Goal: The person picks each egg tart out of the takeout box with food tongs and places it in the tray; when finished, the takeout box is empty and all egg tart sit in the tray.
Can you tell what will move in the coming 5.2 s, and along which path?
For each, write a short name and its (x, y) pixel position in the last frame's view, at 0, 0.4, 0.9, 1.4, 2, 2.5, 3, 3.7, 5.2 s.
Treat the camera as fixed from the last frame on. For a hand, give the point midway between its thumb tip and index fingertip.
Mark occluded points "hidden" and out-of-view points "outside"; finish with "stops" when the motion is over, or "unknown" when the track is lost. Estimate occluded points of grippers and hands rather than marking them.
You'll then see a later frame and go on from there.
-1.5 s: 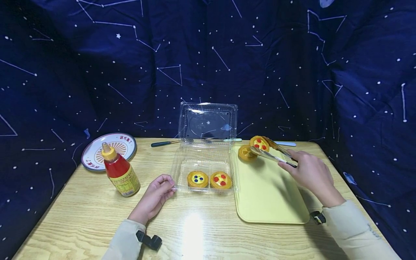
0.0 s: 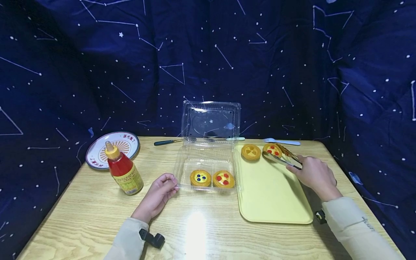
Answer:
metal food tongs: (286, 157) (290, 154) (276, 157) (253, 161) (231, 167) (225, 173) (222, 174) (220, 176) (258, 159)
egg tart with blueberries: (201, 178) (201, 178) (201, 178) (201, 178) (201, 178) (201, 178) (200, 176) (200, 175) (238, 152)
right hand: (295, 161) (297, 159) (284, 160) (261, 164) (241, 170) (234, 175) (229, 176) (226, 178) (268, 162)

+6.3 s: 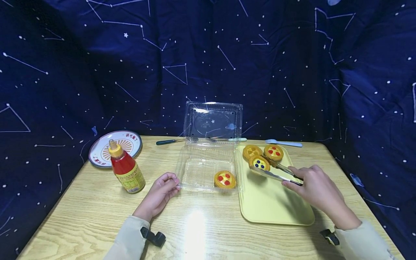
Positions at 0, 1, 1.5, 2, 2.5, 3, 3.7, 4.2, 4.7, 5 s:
metal food tongs: (278, 173) (272, 177) (276, 174) (268, 172) (255, 171) (242, 173) (236, 177) (232, 173) stops
egg tart with blueberries: (259, 165) (254, 171) stops
right hand: (289, 175) (283, 180) (288, 177) (279, 175) (266, 175) (253, 175) (246, 179) (241, 176) stops

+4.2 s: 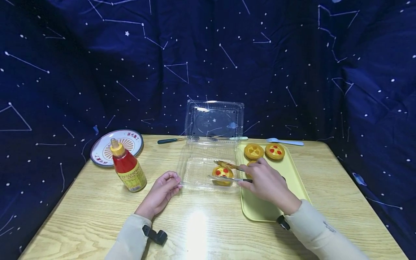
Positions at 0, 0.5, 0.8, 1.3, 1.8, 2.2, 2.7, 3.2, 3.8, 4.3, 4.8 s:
metal food tongs: (234, 173) (235, 173) (235, 173) (235, 172) (235, 173) (234, 172) (245, 163) (261, 162) (284, 165) (297, 173) (297, 176)
egg tart with red fruit: (222, 175) (222, 174) (221, 174) (220, 172) (220, 173) (220, 171) (227, 159) (243, 158) (266, 158) (278, 165) (280, 171)
right hand: (243, 175) (244, 176) (244, 176) (245, 174) (244, 176) (245, 174) (255, 167) (272, 166) (296, 170) (308, 177) (308, 180)

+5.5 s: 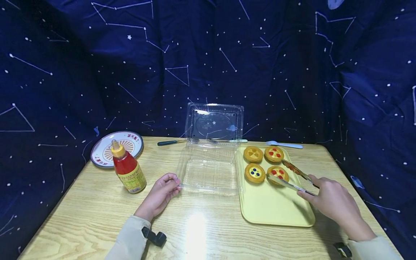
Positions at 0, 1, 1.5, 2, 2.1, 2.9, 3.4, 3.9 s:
metal food tongs: (296, 179) (305, 169) (318, 169) (324, 172) (325, 173) (320, 178) stops
right hand: (306, 184) (314, 172) (325, 171) (331, 171) (331, 172) (328, 177) (326, 178) (330, 177)

